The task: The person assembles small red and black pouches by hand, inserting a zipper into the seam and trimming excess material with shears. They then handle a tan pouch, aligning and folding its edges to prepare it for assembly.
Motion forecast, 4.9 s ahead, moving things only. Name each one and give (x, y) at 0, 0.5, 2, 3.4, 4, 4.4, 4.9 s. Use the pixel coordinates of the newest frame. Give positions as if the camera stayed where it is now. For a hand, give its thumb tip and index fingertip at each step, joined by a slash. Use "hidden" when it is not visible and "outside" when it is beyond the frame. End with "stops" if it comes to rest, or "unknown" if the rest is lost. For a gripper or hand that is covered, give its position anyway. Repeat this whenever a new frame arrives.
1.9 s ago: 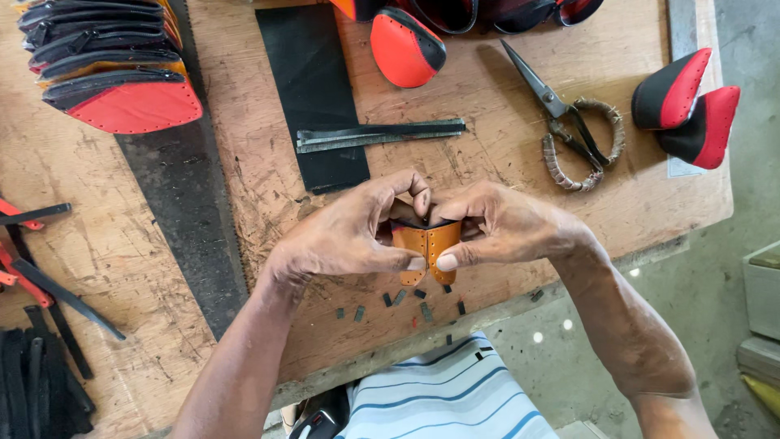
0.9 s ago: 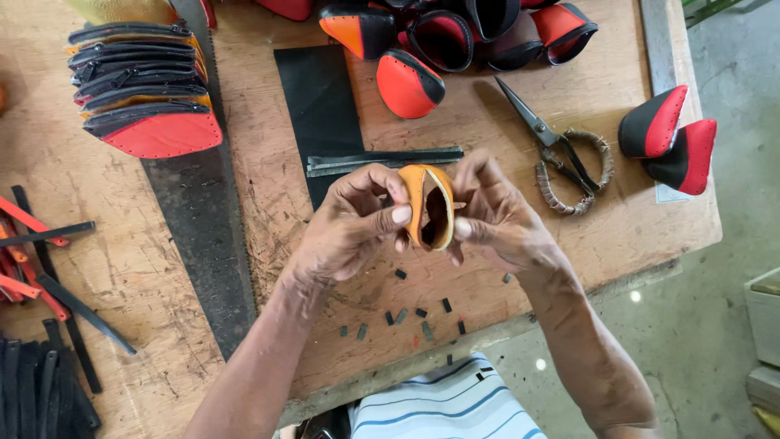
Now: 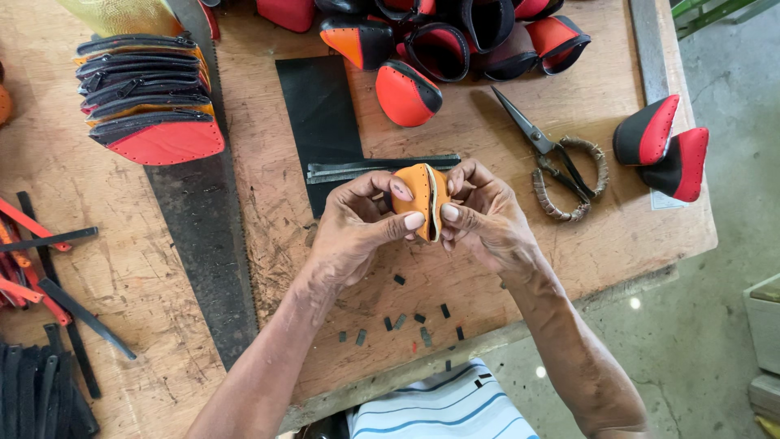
tan leather pouch: (419, 201) (419, 201) (414, 213) (406, 221) stops
left hand: (413, 218)/(403, 198) (415, 215)/(403, 196) (414, 233)/(393, 203) (409, 229)/(395, 208) (415, 230)/(400, 211) (417, 232)/(404, 214) (418, 234)/(405, 219)
right hand: (451, 208)/(454, 188) (444, 209)/(451, 188) (433, 225)/(447, 199) (427, 231)/(439, 211) (431, 236)/(445, 212) (438, 236)/(444, 218) (433, 234)/(449, 223)

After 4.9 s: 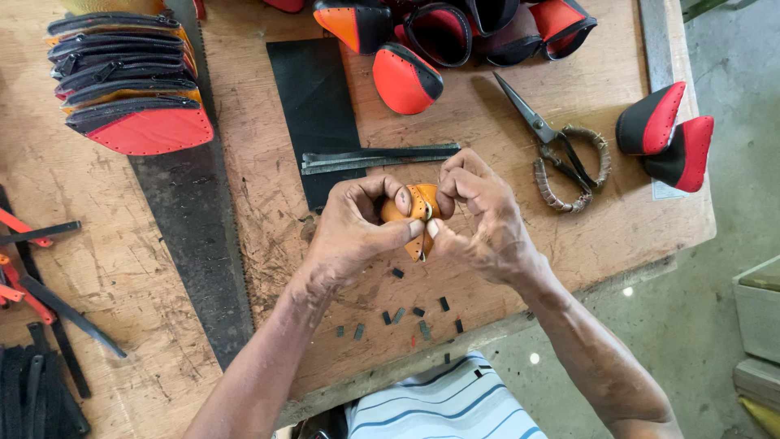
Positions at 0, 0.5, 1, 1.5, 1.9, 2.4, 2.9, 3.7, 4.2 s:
tan leather pouch: (412, 217) (416, 219) (414, 215) (415, 218) (416, 217) (418, 220) (419, 213) (424, 206) (440, 197)
left hand: (419, 228)/(405, 212) (420, 233)/(408, 214) (422, 234)/(402, 213) (425, 235)/(408, 214) (425, 238)/(415, 217) (423, 242)/(412, 223) (423, 228)/(419, 186) (422, 222)/(424, 171) (440, 230)/(412, 202)
right hand: (435, 227)/(451, 216) (442, 237)/(448, 222) (438, 235)/(452, 220) (440, 238)/(450, 228) (437, 245)/(449, 234) (443, 247)/(450, 239) (448, 231)/(453, 222) (485, 208)/(468, 189) (470, 202)/(479, 171)

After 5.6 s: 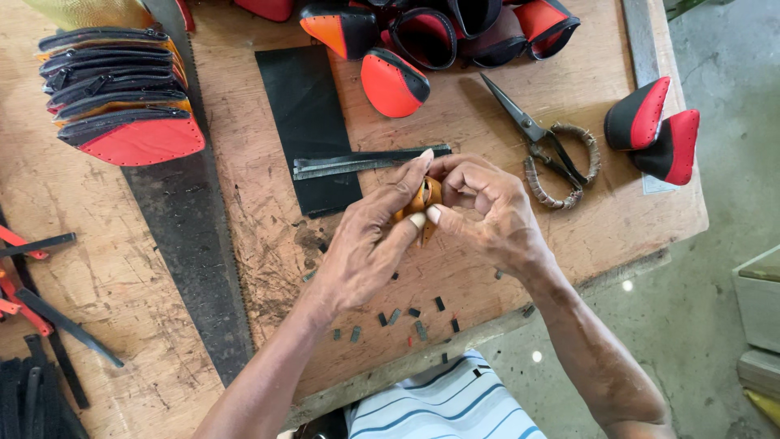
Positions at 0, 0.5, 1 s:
left hand: (410, 222)/(423, 160) (421, 214)/(426, 164) (422, 211)/(429, 163)

